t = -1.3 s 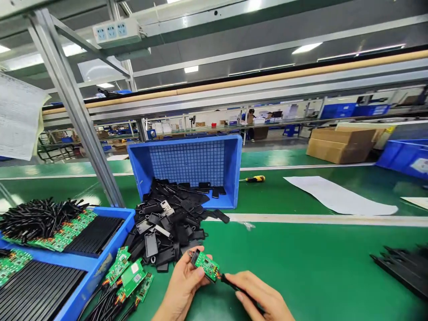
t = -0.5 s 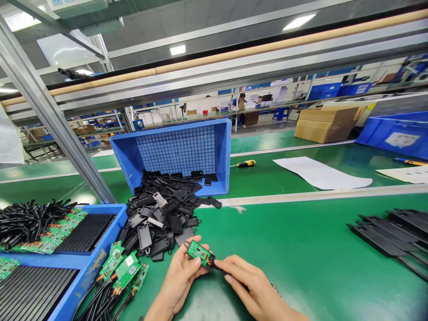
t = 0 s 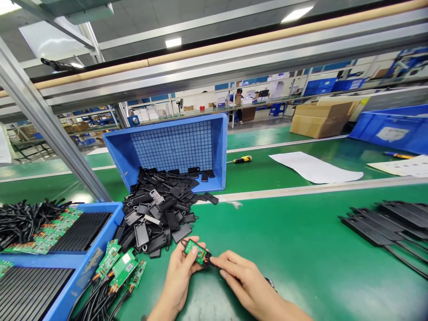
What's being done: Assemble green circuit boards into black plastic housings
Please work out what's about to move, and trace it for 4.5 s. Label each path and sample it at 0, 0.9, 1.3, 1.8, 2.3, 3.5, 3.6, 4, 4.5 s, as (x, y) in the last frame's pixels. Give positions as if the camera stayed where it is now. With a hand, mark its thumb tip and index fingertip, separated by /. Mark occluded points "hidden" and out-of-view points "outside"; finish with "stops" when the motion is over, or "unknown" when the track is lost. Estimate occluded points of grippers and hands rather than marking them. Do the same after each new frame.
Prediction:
green circuit board with black cables: (197, 252) (199, 257) (197, 256) (195, 256) (176, 247) (190, 250) (192, 248) (179, 243) (196, 257)
black plastic housing base with loop: (197, 254) (199, 258) (197, 257) (195, 257) (176, 245) (191, 247) (192, 247) (181, 245) (196, 256)
black plastic housing cover: hidden hidden hidden hidden hidden (209, 234) (213, 239) stops
left hand: (197, 246)/(197, 240) (200, 247)/(198, 242) (198, 247)/(194, 242) (197, 247)/(195, 243) outside (201, 258)/(195, 236) (205, 258)/(197, 236) (179, 237)/(180, 234) (202, 247)/(204, 249)
right hand: (222, 270)/(205, 264) (209, 270)/(219, 281) (207, 271)/(213, 278) (206, 265)/(214, 276) (170, 256)/(173, 261) (214, 225)/(215, 221) (217, 229)/(215, 225) (217, 231)/(214, 230) (217, 231)/(216, 232)

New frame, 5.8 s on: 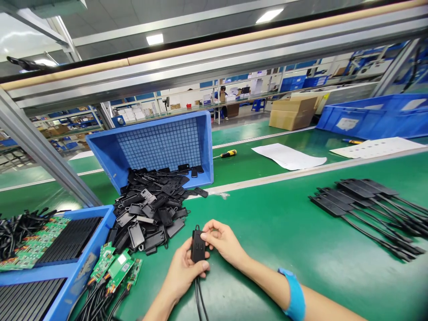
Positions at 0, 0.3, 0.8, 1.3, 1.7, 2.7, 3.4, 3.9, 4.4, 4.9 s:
black plastic housing base with loop: (198, 248) (199, 246) (200, 249) (199, 250) (187, 247) (194, 246) (195, 248) (191, 239) (211, 218) (209, 214)
black plastic housing cover: (198, 246) (199, 245) (200, 248) (199, 250) (187, 246) (194, 245) (195, 247) (191, 238) (211, 217) (209, 213)
left hand: (212, 262)/(204, 240) (210, 256)/(202, 233) (207, 258)/(193, 230) (207, 259)/(188, 229) (184, 234)/(193, 237) (198, 247)/(198, 240) (197, 247)/(198, 242) (195, 241)/(193, 233) (188, 236)/(189, 229) (188, 235)/(190, 231)
right hand: (200, 234)/(204, 233) (201, 232)/(198, 229) (201, 235)/(197, 245) (200, 232)/(202, 246) (200, 234)/(192, 250) (197, 246)/(197, 253) (199, 249)/(203, 254) (195, 248)/(192, 241) (219, 227)/(210, 215) (217, 214)/(207, 208)

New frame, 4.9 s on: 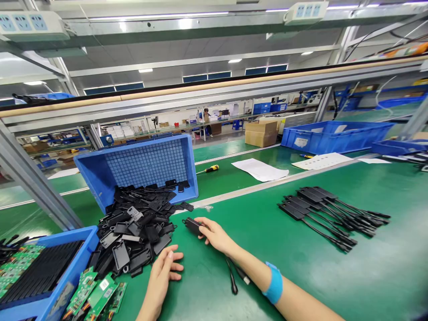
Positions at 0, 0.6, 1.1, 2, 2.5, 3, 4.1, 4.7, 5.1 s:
black plastic housing base with loop: (195, 227) (212, 216) stops
black plastic housing cover: (195, 226) (212, 216) stops
green circuit board with black cables: (101, 293) (101, 293) (98, 299) (179, 253) (177, 254) (174, 255) (172, 263) stops
black plastic housing base with loop: hidden hidden hidden hidden hidden (163, 261) (172, 264) stops
left hand: (173, 249)/(177, 247) (183, 272)/(191, 267) outside/(91, 306) (136, 262)/(137, 254) unknown
right hand: (202, 227)/(193, 222) (194, 260)/(184, 253) (189, 268)/(181, 262) (185, 253)/(189, 279) unknown

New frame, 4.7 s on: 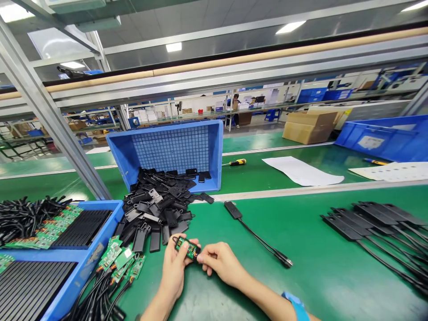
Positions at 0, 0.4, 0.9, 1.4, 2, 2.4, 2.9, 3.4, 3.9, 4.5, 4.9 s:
black plastic housing base with loop: (233, 210) (233, 210) (233, 210) (233, 210) (231, 208) (229, 207) (188, 247) (167, 246) (161, 254) (156, 238) (168, 241)
black plastic housing cover: (233, 210) (233, 210) (233, 210) (233, 210) (231, 208) (229, 206) (189, 245) (168, 245) (162, 252) (156, 237) (168, 240)
green circuit board with black cables: (188, 249) (189, 248) (196, 256) (197, 257) (188, 248) (187, 250) hidden hidden hidden (190, 257) (190, 257)
black plastic housing base with loop: (188, 250) (189, 249) (194, 255) (195, 255) (189, 245) (190, 246) hidden hidden hidden (190, 257) (190, 257)
black button label sticker: hidden hidden hidden hidden hidden hidden hidden hidden (91, 301) (182, 231) (187, 263)
left hand: (188, 240)/(184, 237) (192, 239)/(189, 237) (204, 255)/(204, 260) (203, 256)/(204, 260) (189, 249)/(191, 236) (190, 249)/(194, 238) (203, 253)/(198, 236) (107, 264)/(108, 259) (65, 313)/(50, 298) (170, 233)/(166, 226) (184, 241)/(178, 232)
right hand: (197, 256)/(202, 267) (193, 259)/(205, 269) (201, 250)/(198, 251) (202, 248)/(201, 255) (216, 195)/(219, 193) (226, 209)/(229, 201) (182, 236)/(181, 215) outside (79, 295)/(91, 288) (182, 234)/(192, 233) (181, 241)/(187, 248)

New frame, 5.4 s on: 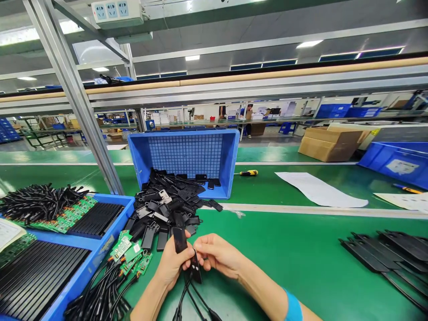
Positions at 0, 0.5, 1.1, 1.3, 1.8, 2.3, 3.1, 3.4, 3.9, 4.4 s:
black plastic housing base with loop: (180, 241) (181, 241) (182, 240) (176, 236) (182, 242) (187, 237) (196, 240) (199, 241) stops
black plastic housing cover: (180, 240) (181, 240) (182, 239) (176, 235) (182, 241) (187, 236) (196, 240) (196, 241) (199, 244) (200, 243)
black button label sticker: (195, 268) (195, 267) (192, 241) (188, 239) (192, 238) (204, 230) (212, 228) (203, 239) (200, 243) (201, 245)
white sticker backing paper: hidden hidden (196, 239) (196, 237) (251, 217) stops
left hand: (195, 247)/(189, 236) (196, 247)/(189, 237) (198, 245)/(188, 231) (190, 236)/(183, 228) (197, 242)/(187, 232) (197, 247)/(192, 228) (200, 258)/(193, 231) (202, 260)/(196, 233) stops
right hand: (194, 246)/(196, 255) (193, 249)/(195, 254) (194, 237)/(198, 244) (200, 232)/(203, 236) (210, 223)/(214, 225) (208, 215)/(210, 221) (212, 212)/(217, 219) (203, 225)/(207, 226) (200, 231)/(203, 231) (200, 231)/(204, 231)

